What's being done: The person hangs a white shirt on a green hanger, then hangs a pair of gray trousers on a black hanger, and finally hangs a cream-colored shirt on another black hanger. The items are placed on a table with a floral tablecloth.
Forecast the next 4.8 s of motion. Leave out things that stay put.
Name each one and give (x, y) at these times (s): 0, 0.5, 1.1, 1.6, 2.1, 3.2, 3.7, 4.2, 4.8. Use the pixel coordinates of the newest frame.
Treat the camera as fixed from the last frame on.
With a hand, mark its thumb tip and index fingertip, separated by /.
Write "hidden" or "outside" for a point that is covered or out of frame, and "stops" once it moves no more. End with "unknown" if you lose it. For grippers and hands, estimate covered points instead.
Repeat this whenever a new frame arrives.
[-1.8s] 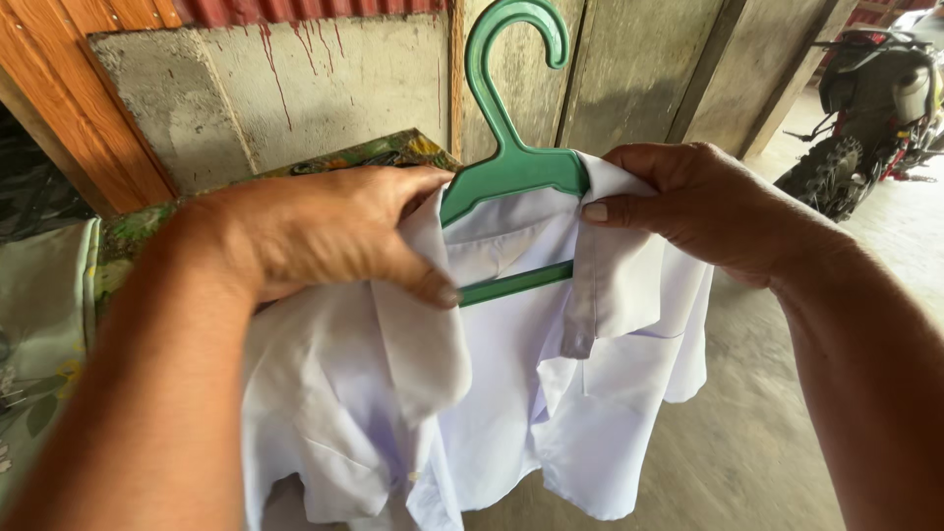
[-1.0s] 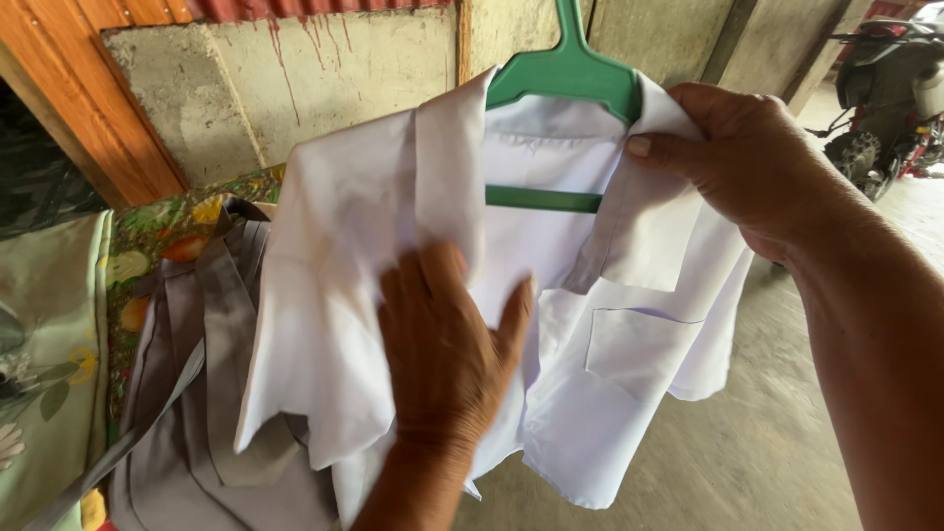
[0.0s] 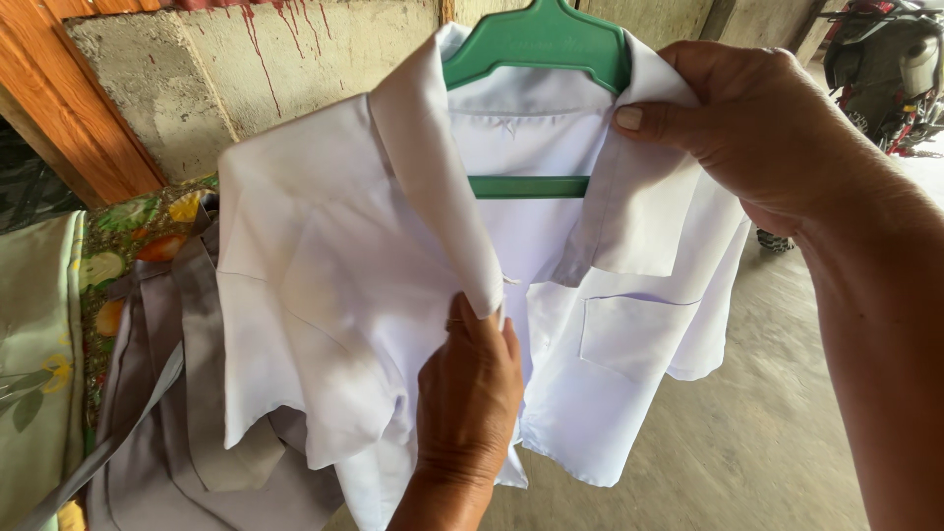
white collared shirt: (479, 280) (468, 286) (492, 269) (524, 316) (516, 323) (527, 328) (527, 335) (488, 336) (427, 361)
green plastic hanger: (540, 35) (539, 46) (552, 63) (545, 87) (540, 99) (552, 126) (554, 131) (515, 130) (397, 116)
left hand: (507, 322)/(483, 290) (556, 314)/(527, 242) (510, 293)/(503, 320) (539, 150)/(496, 84) (487, 154)/(444, 154) (472, 133)/(505, 112) (504, 198)/(482, 138) (490, 190)/(476, 152) (353, 191)/(306, 140)
right hand: (626, 119)/(623, 89) (626, 128)/(620, 94) (631, 149)/(618, 123) (620, 158)/(616, 123) (574, 161)/(637, 66) (595, 144)/(574, 119) (598, 150)/(577, 132) (595, 140)/(566, 92) (548, 178)/(523, 155)

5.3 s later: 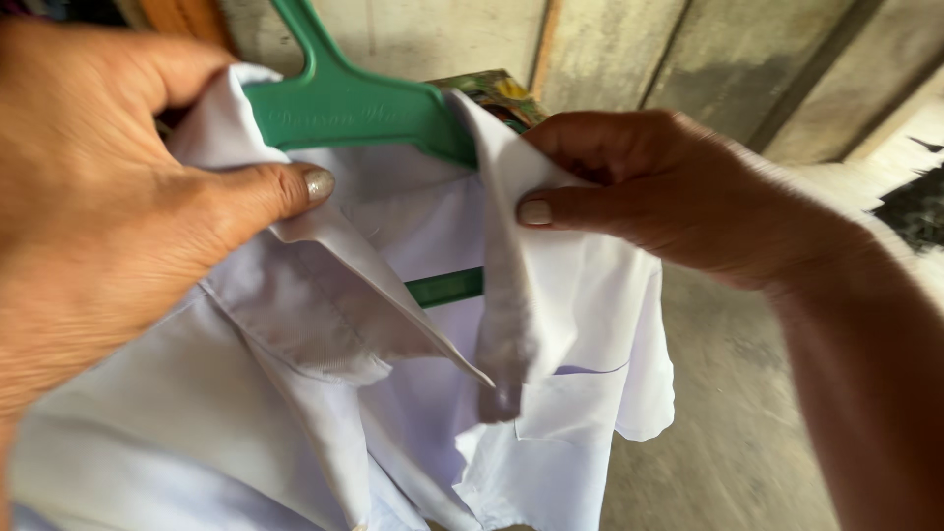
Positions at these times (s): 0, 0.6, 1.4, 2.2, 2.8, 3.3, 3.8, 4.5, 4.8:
white collared shirt: (406, 391) (138, 430) outside outside outside outside outside outside outside
green plastic hanger: (339, 109) (77, 183) outside outside outside outside outside outside outside
left hand: (310, 181)/(313, 132) outside outside outside outside outside outside outside outside
right hand: (529, 215)/(507, 190) (178, 254)/(180, 232) outside outside outside outside outside outside outside

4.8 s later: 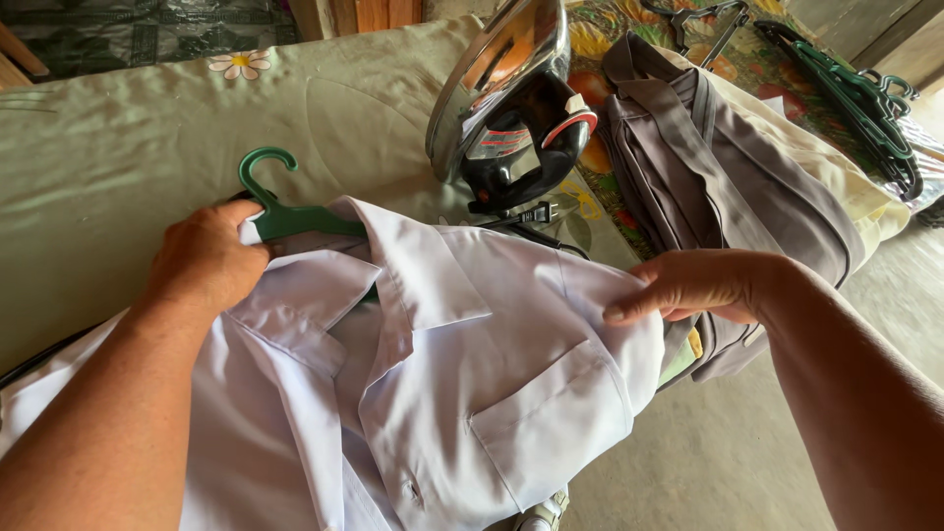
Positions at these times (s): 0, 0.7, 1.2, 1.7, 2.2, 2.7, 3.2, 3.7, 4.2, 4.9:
white collared shirt: (361, 406) (367, 397) (370, 403) (370, 392) (490, 289) (490, 289) (490, 289) hidden hidden hidden
green plastic hanger: (288, 220) (278, 230) (273, 248) (269, 231) (309, 220) (309, 220) hidden hidden hidden hidden
left hand: (276, 246)/(266, 208) (258, 265)/(247, 223) (246, 286)/(238, 240) (261, 259)/(227, 204) (333, 234)/(297, 192) (497, 168)/(473, 149) (798, 183)/(788, 115) (789, 138)/(777, 93) (780, 103)/(761, 67) (846, 94)/(831, 65)
right hand: (604, 315)/(601, 310) (645, 347)/(645, 318) (623, 280)/(631, 275) (637, 281)/(662, 226) (495, 329)/(504, 269) (655, 218)/(682, 158) (838, 189)/(864, 130) (813, 159)/(829, 115) (816, 106)/(827, 72) (860, 103)/(874, 80)

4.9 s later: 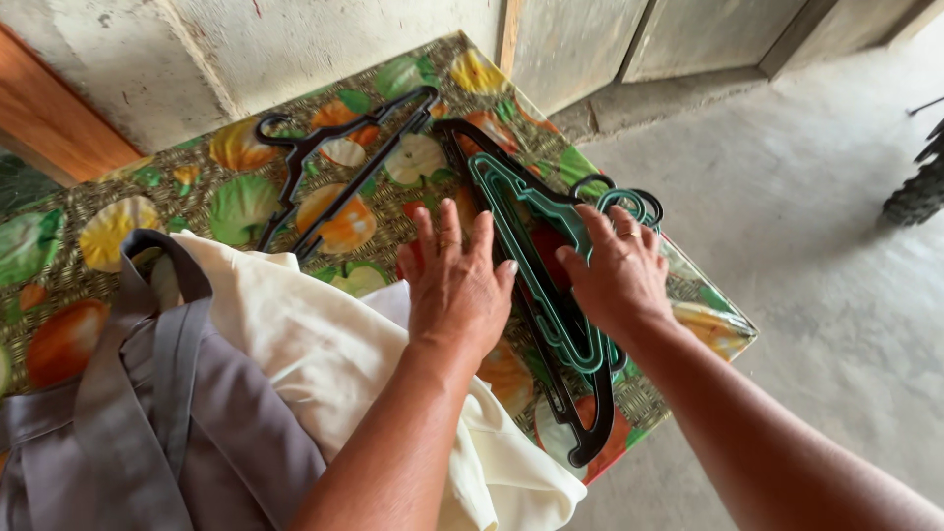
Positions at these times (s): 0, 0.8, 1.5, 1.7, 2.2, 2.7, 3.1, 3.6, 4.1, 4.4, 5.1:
black plastic hanger: (304, 145) (304, 145) (304, 145) (304, 145) (323, 104) (365, 58) (377, 56) (373, 162) (316, 232) (324, 266) (321, 245)
left hand: (509, 260)/(482, 208) (464, 285)/(450, 233) (367, 198)/(348, 156) (353, 190)/(339, 153) (347, 169)/(341, 149) (356, 150)/(363, 127) (343, 167)/(357, 145) (290, 243)/(214, 173) (220, 317)/(218, 339) (150, 320)/(67, 295) (146, 310)/(118, 296)
right hand: (560, 255)/(582, 205) (572, 258)/(594, 212) (386, 170)/(373, 119) (365, 156)/(345, 107) (360, 151)/(354, 144) (386, 131)/(382, 127) (414, 96)/(422, 24) (425, 197)/(442, 193) (346, 249)/(376, 251) (341, 290)/(375, 287) (336, 269)/(364, 272)

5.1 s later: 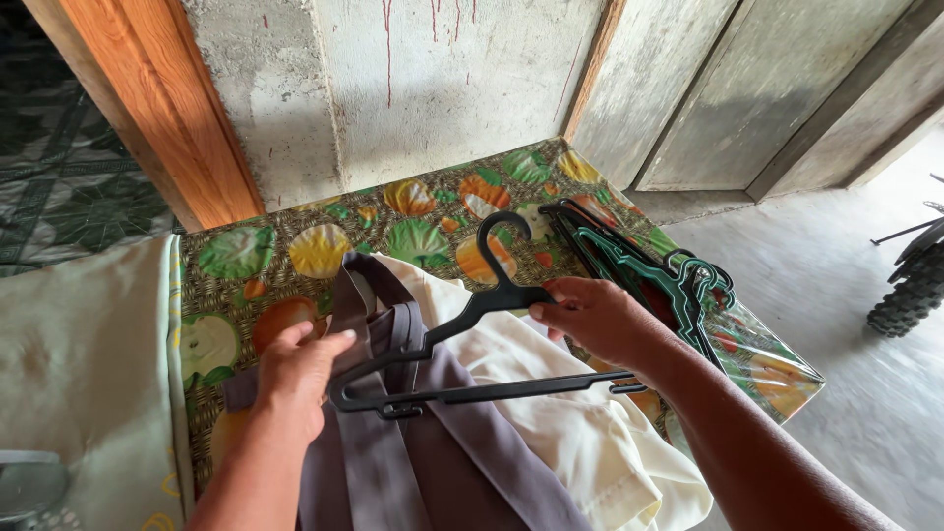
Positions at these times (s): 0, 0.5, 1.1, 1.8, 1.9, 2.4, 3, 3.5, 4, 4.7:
black plastic hanger: (504, 296) (463, 299) (381, 341) (382, 315) (387, 321) (482, 319) (885, 351) outside outside outside
gray pleated trousers: (428, 465) (402, 467) (406, 509) (413, 516) (414, 524) outside outside outside outside outside
gray necktie: (366, 413) (336, 438) (367, 452) (346, 353) (353, 353) (366, 453) outside outside (389, 469) (389, 393)
left hand: (348, 338)/(309, 327) (318, 363)/(281, 346) (393, 406)/(350, 354) (345, 367)/(325, 348) (357, 365)/(335, 343) (355, 351)/(339, 336) (442, 443)/(418, 399) (434, 327)/(406, 294) (512, 327)/(461, 289) (641, 463)/(604, 391)
right hand: (535, 313)/(544, 319) (473, 340)/(490, 333) (402, 374)/(416, 344) (408, 380)/(410, 365) (409, 382)/(417, 367) (498, 407)/(490, 369) outside/(804, 416) outside outside/(932, 405) (923, 472)/(867, 397)

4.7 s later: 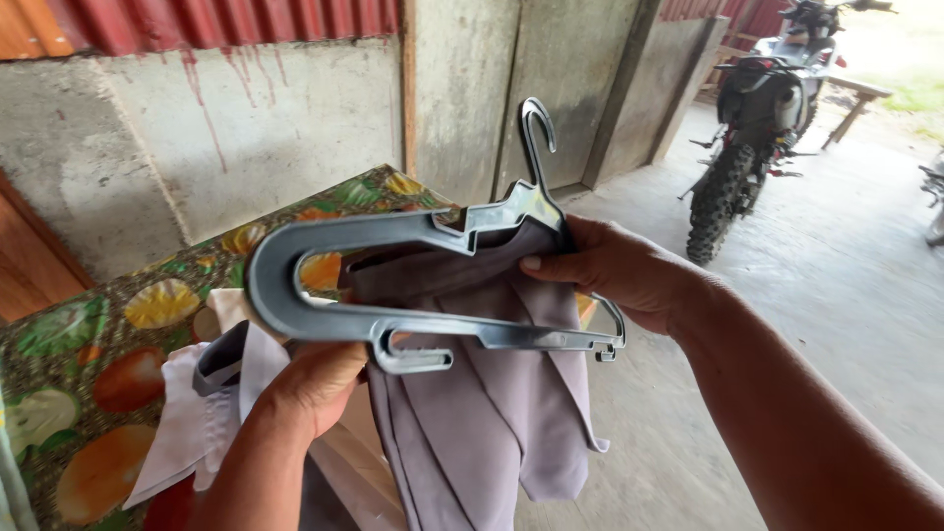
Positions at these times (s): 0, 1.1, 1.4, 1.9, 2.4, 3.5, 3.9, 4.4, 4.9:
black plastic hanger: (527, 204) (726, 275) (900, 181) (874, 213) (835, 240) (833, 216) (780, 258) (771, 317) (740, 343)
gray pleated trousers: (479, 398) (596, 446) (650, 421) (790, 418) (766, 406) (771, 384) (712, 388) (701, 388) (712, 408)
left hand: (406, 328)/(403, 311) (589, 328)/(570, 325) (648, 329)/(638, 332) (780, 312)/(752, 298) (734, 271)/(692, 273) (789, 232)/(748, 236) (732, 256)/(675, 248) (726, 257)/(654, 230) (667, 254)/(622, 255)
right hand: (528, 267)/(520, 248) (729, 347)/(721, 320) outside/(925, 238) outside/(909, 243) (897, 269)/(878, 246) (861, 265)/(847, 242) (828, 293)/(794, 273) (809, 272)/(797, 173) (763, 286)/(745, 261)

